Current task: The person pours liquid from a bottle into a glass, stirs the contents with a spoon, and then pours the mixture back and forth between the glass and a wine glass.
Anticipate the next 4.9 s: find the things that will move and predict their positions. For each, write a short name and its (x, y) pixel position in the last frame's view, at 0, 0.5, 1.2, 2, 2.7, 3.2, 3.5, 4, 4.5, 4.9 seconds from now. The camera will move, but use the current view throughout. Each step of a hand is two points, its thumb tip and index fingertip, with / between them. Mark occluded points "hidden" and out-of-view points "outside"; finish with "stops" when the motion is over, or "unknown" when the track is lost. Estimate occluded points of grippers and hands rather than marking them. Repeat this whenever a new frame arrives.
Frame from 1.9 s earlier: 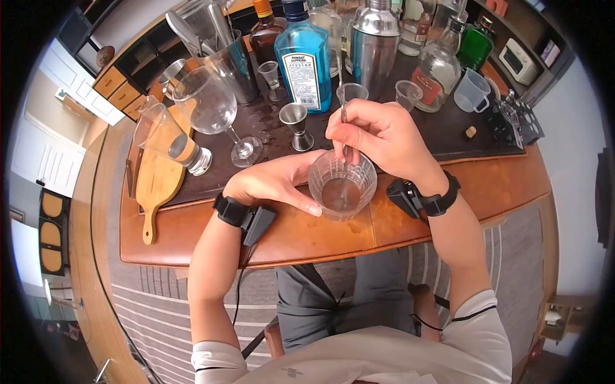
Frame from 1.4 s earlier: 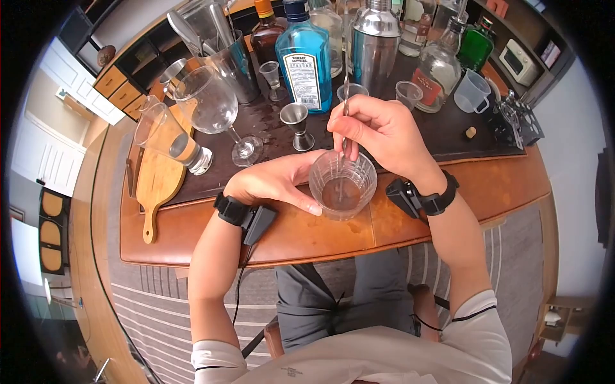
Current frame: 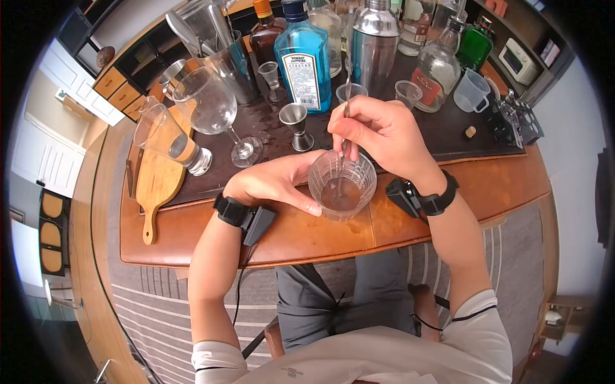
right hand: (335, 124)/(330, 129) (334, 129)/(332, 133) (336, 120)/(333, 123) (337, 117)/(333, 118) (336, 122)/(333, 127) (335, 118)/(333, 124) (336, 122)/(334, 127) (336, 119)/(333, 124) (340, 113)/(336, 119) (334, 129)/(329, 134)

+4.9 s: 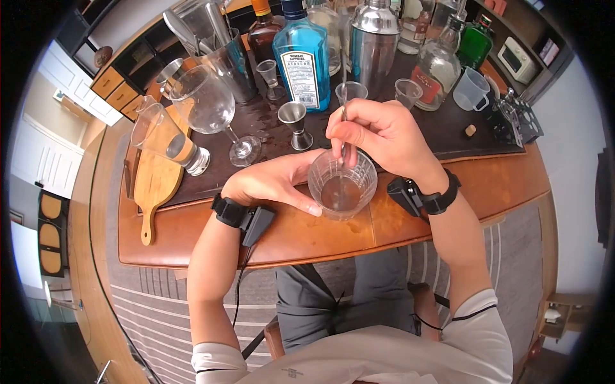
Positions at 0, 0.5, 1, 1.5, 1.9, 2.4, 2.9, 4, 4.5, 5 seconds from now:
long twisted metal bar spoon with fork end: (344, 115) (348, 113) (351, 107) (351, 106) (353, 105) (347, 105) (347, 106) (348, 109) (344, 110) (343, 111)
right hand: (335, 128)/(329, 133) (338, 119)/(330, 123) (342, 115)/(332, 122) (345, 113)/(333, 82) (344, 121)/(333, 93) (345, 118)/(334, 74) (345, 119)/(332, 69) (346, 124)/(335, 86) (341, 128)/(327, 94) (339, 129)/(325, 96)

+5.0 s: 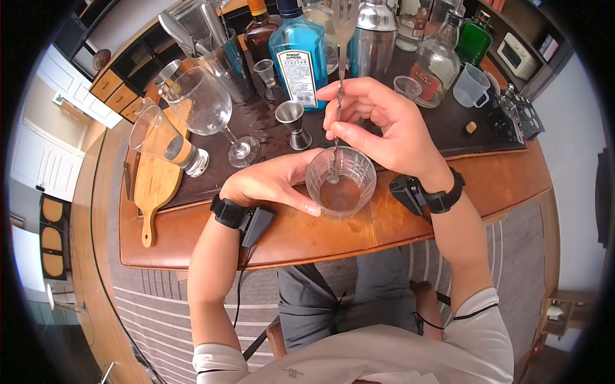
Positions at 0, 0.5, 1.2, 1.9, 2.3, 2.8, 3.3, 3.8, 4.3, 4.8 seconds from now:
long twisted metal bar spoon with fork end: (339, 109) (337, 111) (336, 111) (344, 113) (344, 113) (345, 110) (348, 108) (357, 108) (364, 108) (366, 107)
right hand: (336, 128)/(321, 95) (333, 131)/(319, 105) (333, 132)/(318, 107) (327, 150)/(316, 121) (325, 150)/(318, 124) (327, 144)/(320, 121) (331, 126)/(321, 114) (348, 96)/(332, 87) (355, 90)/(333, 102) (358, 89)/(339, 102)

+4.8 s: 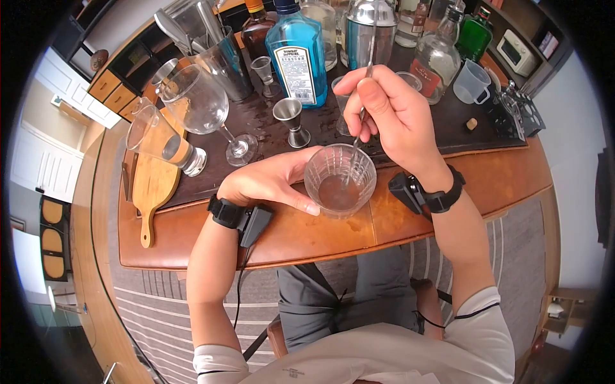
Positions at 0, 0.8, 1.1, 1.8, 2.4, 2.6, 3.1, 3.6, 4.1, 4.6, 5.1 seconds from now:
right hand: (357, 85)/(337, 99) (354, 83)/(340, 98) (350, 89)/(339, 105) (355, 84)/(345, 99) (355, 90)/(342, 107) (356, 88)/(345, 104) (356, 87)/(344, 104) (355, 88)/(344, 107) (359, 82)/(349, 97) (362, 80)/(350, 97) (360, 83)/(346, 101)

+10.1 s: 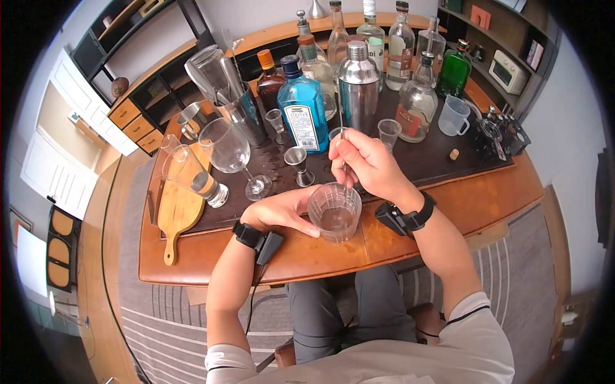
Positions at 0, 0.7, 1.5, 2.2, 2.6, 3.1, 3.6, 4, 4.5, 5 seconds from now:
long twisted metal bar spoon with fork end: (343, 154) (343, 151) (348, 149) (365, 137) (343, 154) (316, 168) (288, 161) (299, 169) (306, 149) (306, 150)
left hand: (321, 238)/(342, 196) (320, 240)/(341, 193) (320, 240)/(343, 194) (294, 233)/(306, 185) (332, 172)/(315, 151) (316, 162)/(309, 157) (290, 148)/(290, 135) (296, 159)/(302, 146) (310, 133)/(316, 122) (317, 142)/(307, 130)
right hand: (337, 145)/(333, 157) (337, 144)/(333, 153) (340, 139)/(337, 151) (357, 122)/(352, 129) (330, 159)/(332, 159) (320, 198)/(320, 185) (337, 151)/(325, 157) (331, 159)/(323, 163) (325, 190)/(322, 183) (325, 184)/(322, 176)

